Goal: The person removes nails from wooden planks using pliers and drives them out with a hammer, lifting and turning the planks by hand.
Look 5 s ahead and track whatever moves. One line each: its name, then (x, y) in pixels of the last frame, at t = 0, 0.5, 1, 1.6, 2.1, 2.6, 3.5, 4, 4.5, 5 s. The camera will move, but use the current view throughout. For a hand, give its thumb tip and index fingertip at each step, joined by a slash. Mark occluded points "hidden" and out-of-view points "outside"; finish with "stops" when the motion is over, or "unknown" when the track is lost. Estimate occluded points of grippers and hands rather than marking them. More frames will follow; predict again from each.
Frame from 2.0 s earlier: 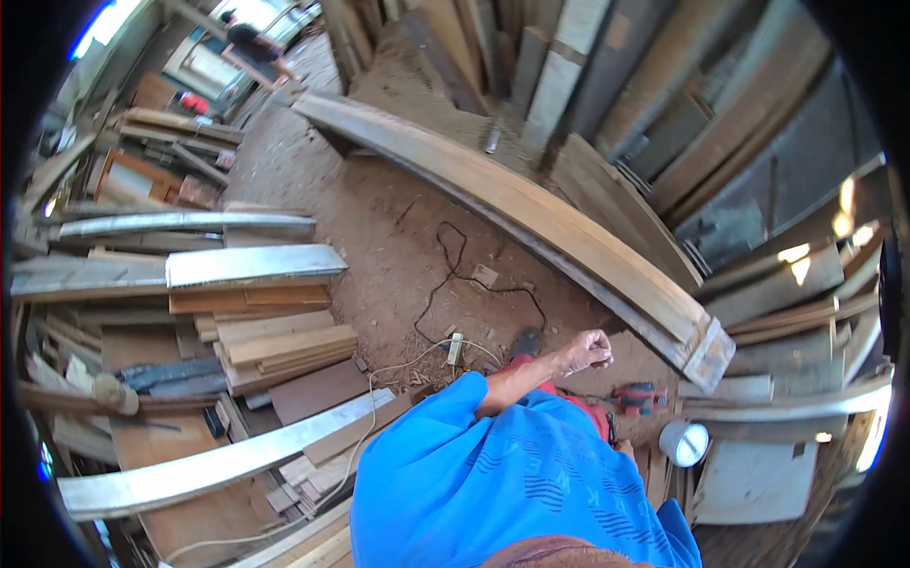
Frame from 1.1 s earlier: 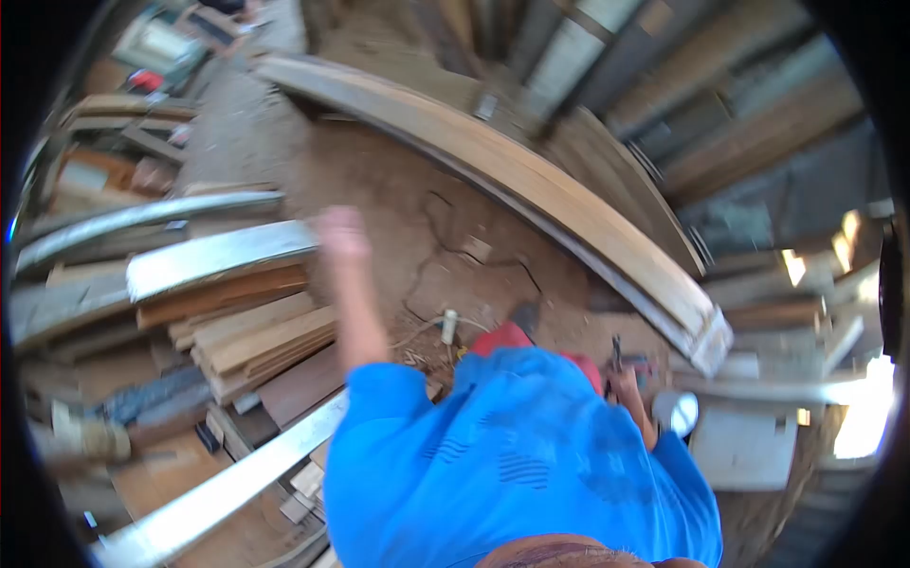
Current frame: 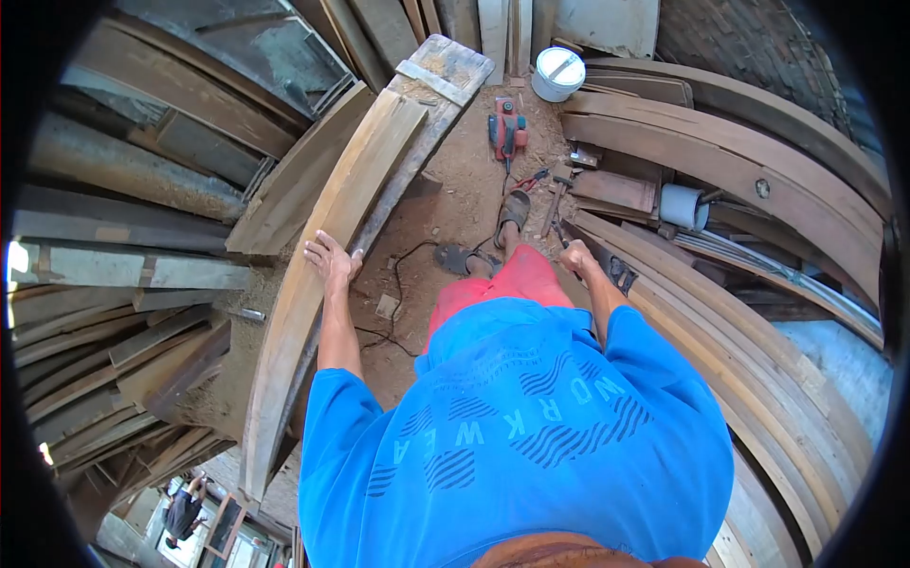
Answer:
long light wooden plank: (321, 248) (321, 248) (321, 248) (300, 307) (319, 309) (356, 366) (309, 406) outside outside outside
dark metal pliers: (562, 237) (579, 176) hidden hidden hidden hidden hidden hidden hidden hidden
left hand: (359, 254)/(315, 232) (357, 254)/(315, 233) (388, 293)/(363, 281) (440, 305)/(441, 308) (418, 242)/(421, 261) (416, 289)/(425, 280) (396, 283)/(392, 268) (358, 535)/(298, 512) outside outside
right hand: (565, 254)/(566, 262) (582, 205)/(593, 193) (510, 200)/(516, 194) (395, 98)/(386, 81) (415, 115)/(413, 114) (471, 231)/(456, 205) (412, 252)/(413, 234) (539, 515)/outside outside unknown

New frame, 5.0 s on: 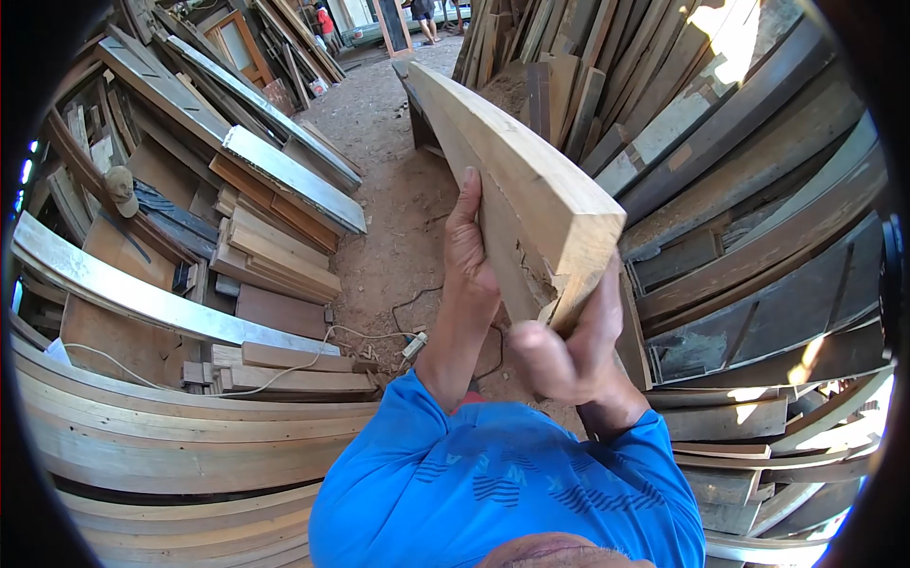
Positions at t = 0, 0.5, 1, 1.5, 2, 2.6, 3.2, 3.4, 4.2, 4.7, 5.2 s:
long light wooden plank: (509, 177) (524, 173) (551, 133) (547, 138) (494, 182) (531, 246) (474, 272) (493, 280) (547, 282) stops
left hand: (469, 177)/(508, 162) (446, 168)/(496, 141) (474, 140)/(509, 117) (469, 152)/(498, 131) (436, 209)/(482, 189) (544, 272)/(555, 266) (493, 346)/(483, 356) (520, 336)/(509, 355) (567, 354)/(588, 321) (567, 355)/(588, 324) (566, 355)/(590, 337)
right hand: (505, 335)/(592, 194) (605, 275)/(622, 182) (676, 202)/(651, 146) (683, 242)/(656, 172) (561, 292)/(607, 172) (625, 380)/(602, 352) (517, 420)/(514, 425) (544, 415)/(539, 418) (609, 426)/(613, 432) (588, 435)/(583, 441) (500, 487)/(496, 491)

